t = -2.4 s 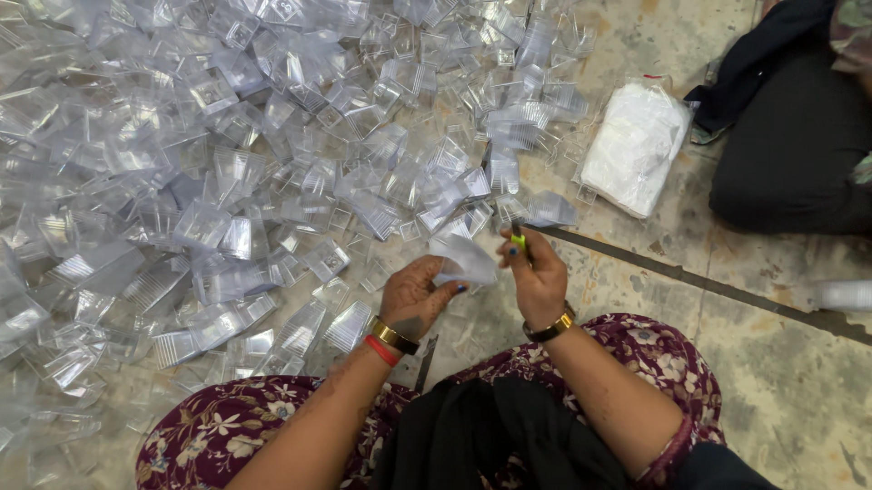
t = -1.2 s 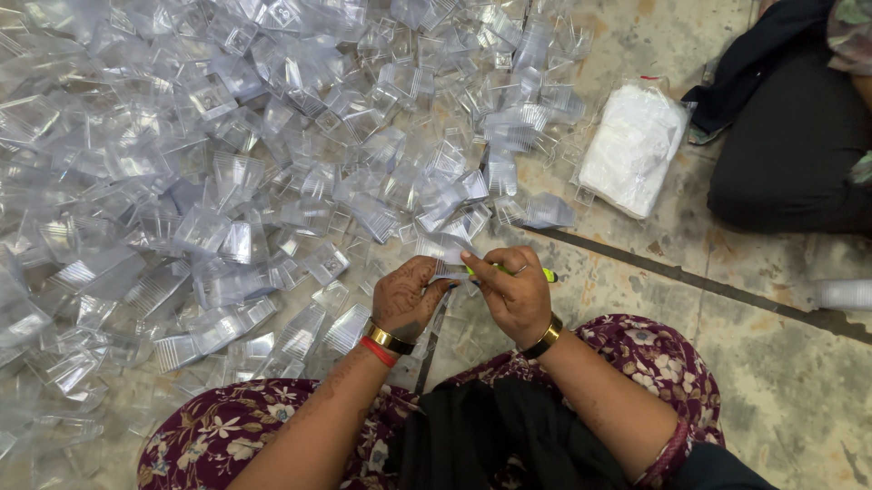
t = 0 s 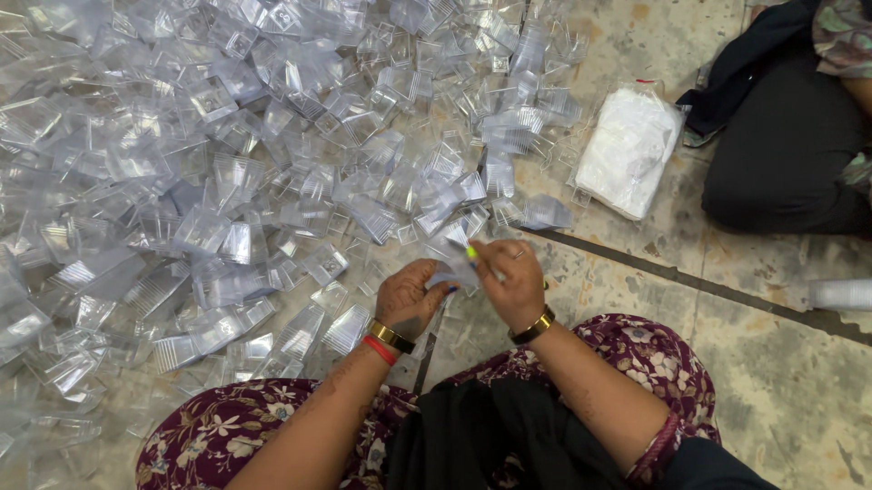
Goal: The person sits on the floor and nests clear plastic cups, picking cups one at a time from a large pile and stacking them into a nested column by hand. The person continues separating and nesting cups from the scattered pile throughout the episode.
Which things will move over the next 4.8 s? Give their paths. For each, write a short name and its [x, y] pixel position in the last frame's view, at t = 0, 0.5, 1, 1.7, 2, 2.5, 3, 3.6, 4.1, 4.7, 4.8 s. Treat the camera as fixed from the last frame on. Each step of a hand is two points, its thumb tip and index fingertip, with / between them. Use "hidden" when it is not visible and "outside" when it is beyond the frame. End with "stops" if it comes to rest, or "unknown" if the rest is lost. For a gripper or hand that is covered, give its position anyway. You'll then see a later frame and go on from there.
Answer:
stack of nested clear plastic cups: [454, 269] [460, 257] [499, 270] [477, 305] [481, 298] [477, 309] [494, 283] [480, 305] [481, 296] stops
yellow-green handled cutter: [477, 257] [486, 263] [489, 310] [488, 265] [494, 255] [483, 274] [521, 246] [488, 270] stops
clear plastic cup: hidden hidden hidden hidden [376, 270] [453, 281] hidden hidden hidden hidden hidden
clear plastic cup: hidden hidden hidden hidden hidden hidden [438, 289] [459, 274] hidden hidden hidden
left hand: [455, 287]/[448, 274] [459, 285]/[458, 272] [385, 232]/[395, 230] [417, 253]/[428, 238] [379, 272]/[386, 265] [446, 268]/[452, 276] [453, 309]/[444, 283] [451, 263]/[446, 260] [381, 253]/[373, 237] [418, 293]/[409, 268] [412, 281]/[407, 265]
right hand: [478, 260]/[474, 243] [463, 283]/[468, 234] [514, 236]/[484, 235] [463, 278]/[456, 249] [469, 269]/[461, 243] [462, 286]/[451, 257] [493, 248]/[491, 223] [465, 285]/[453, 251] [466, 272]/[461, 242] stops

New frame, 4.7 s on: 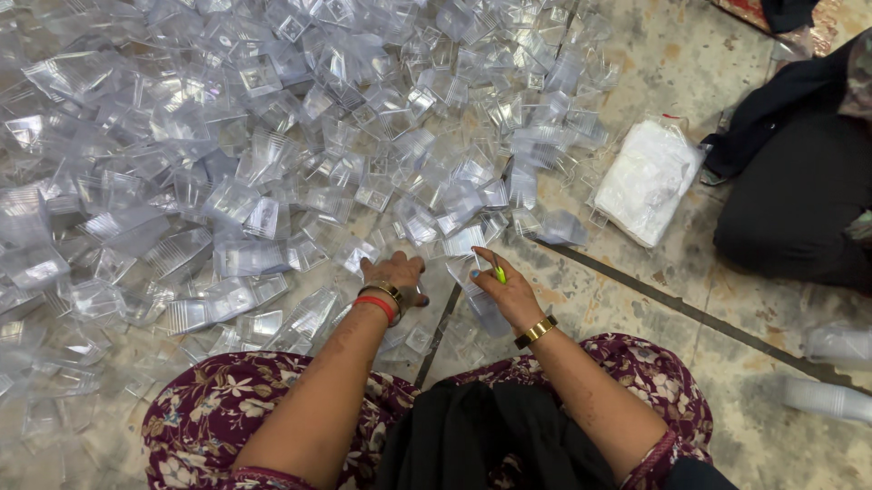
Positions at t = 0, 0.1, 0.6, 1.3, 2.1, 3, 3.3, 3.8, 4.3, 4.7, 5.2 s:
stack of nested clear plastic cups: [485, 301] [485, 302] [485, 302] [486, 301] [479, 315] [485, 295] [486, 296] [500, 286] [494, 301] [495, 290] [493, 301]
yellow-green handled cutter: [500, 272] [500, 273] [499, 271] [501, 271] [490, 281] [506, 269] [511, 265] [525, 247] [513, 263] [480, 326] [513, 258]
clear plastic cup: hidden hidden hidden [437, 262] [440, 240] hidden hidden hidden hidden hidden hidden
clear plastic cup: hidden hidden hidden hidden hidden [445, 270] [457, 258] [471, 254] [479, 266] hidden hidden
left hand: [425, 293]/[418, 268] [420, 281]/[416, 265] [439, 296]/[425, 275] [451, 281]/[426, 259] [442, 243]/[439, 227] [448, 279]/[440, 257] [456, 256]/[446, 247] [454, 243]/[452, 246] [462, 246]/[465, 260] [404, 233]/[380, 201] [444, 251]/[441, 251]
right hand: [474, 278]/[474, 251] [473, 279]/[473, 251] [475, 277]/[475, 249] [476, 275]/[479, 245] [462, 291]/[457, 261] [481, 270]/[484, 242] [486, 267]/[486, 241] [510, 250]/[501, 229] [488, 267]/[480, 244] [532, 240]/[497, 252] [498, 256]/[489, 259]

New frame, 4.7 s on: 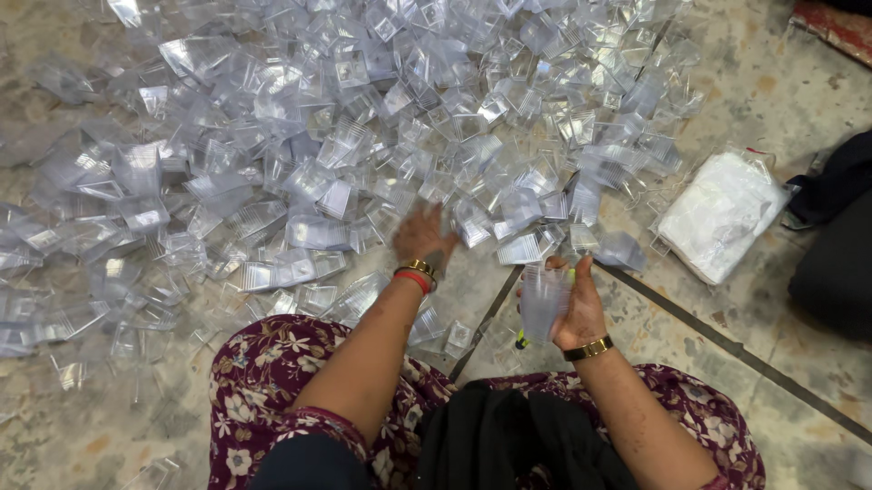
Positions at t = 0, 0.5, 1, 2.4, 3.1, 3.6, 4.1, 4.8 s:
stack of nested clear plastic cups: [542, 304] [537, 316] [533, 319] [519, 334] [523, 319] [523, 325] stops
yellow-green handled cutter: [522, 338] [564, 276] [554, 282] [533, 300] [544, 288] [540, 293] stops
left hand: [458, 234]/[440, 201] [494, 258]/[490, 258] [461, 226]/[451, 210] [516, 260]/[525, 247] [447, 254]/[429, 222] [459, 219]/[437, 175] [457, 201]/[424, 171] [503, 275]/[514, 251]
right hand: [589, 260]/[550, 266] [548, 271]/[539, 273] [530, 280]/[527, 278] [512, 304]/[506, 293] [521, 288]/[516, 279] [516, 293]/[522, 280] [512, 294]/[520, 278] [516, 296]/[512, 275]

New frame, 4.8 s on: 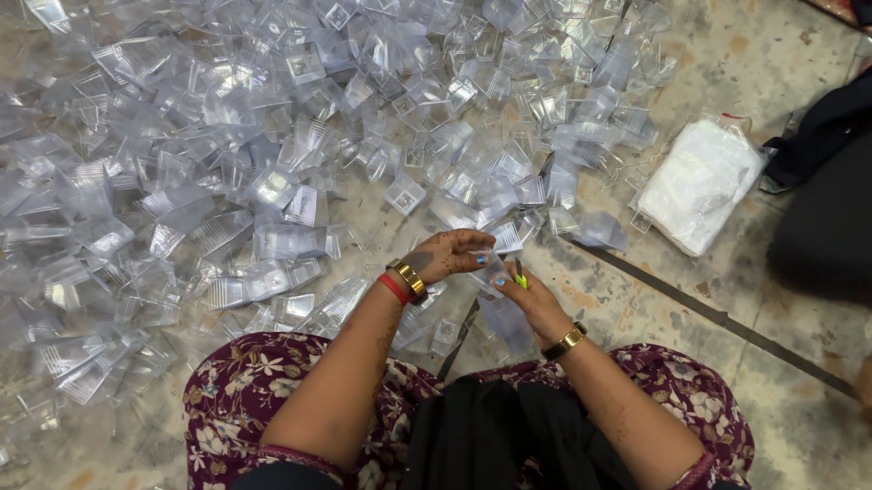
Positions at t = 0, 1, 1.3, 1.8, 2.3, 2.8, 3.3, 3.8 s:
stack of nested clear plastic cups: [505, 316] [515, 296] [516, 302] [508, 316] [508, 309] [511, 305] [511, 306] [507, 314]
yellow-green handled cutter: [520, 279] [499, 340] [500, 342] [521, 283] [527, 276] [532, 272] [531, 272] [523, 282]
clear plastic cup: [405, 195] [403, 197] [405, 212] [482, 265] hidden hidden hidden hidden
clear plastic cup: hidden hidden hidden hidden hidden [427, 252] [491, 242] [494, 278]
left hand: [484, 263]/[495, 237] [427, 234]/[421, 215] [405, 217]/[404, 206] [467, 252]/[481, 228] [457, 230]/[460, 211] [452, 296]/[449, 258] [475, 237]/[471, 230] [494, 265]/[496, 265]
right hand: [500, 283]/[495, 261] [551, 245]/[511, 247] [546, 246]/[508, 258] [497, 285]/[494, 259] [506, 276]/[499, 260] [514, 273]/[513, 256] [511, 272]/[505, 261] [503, 282]/[500, 255]

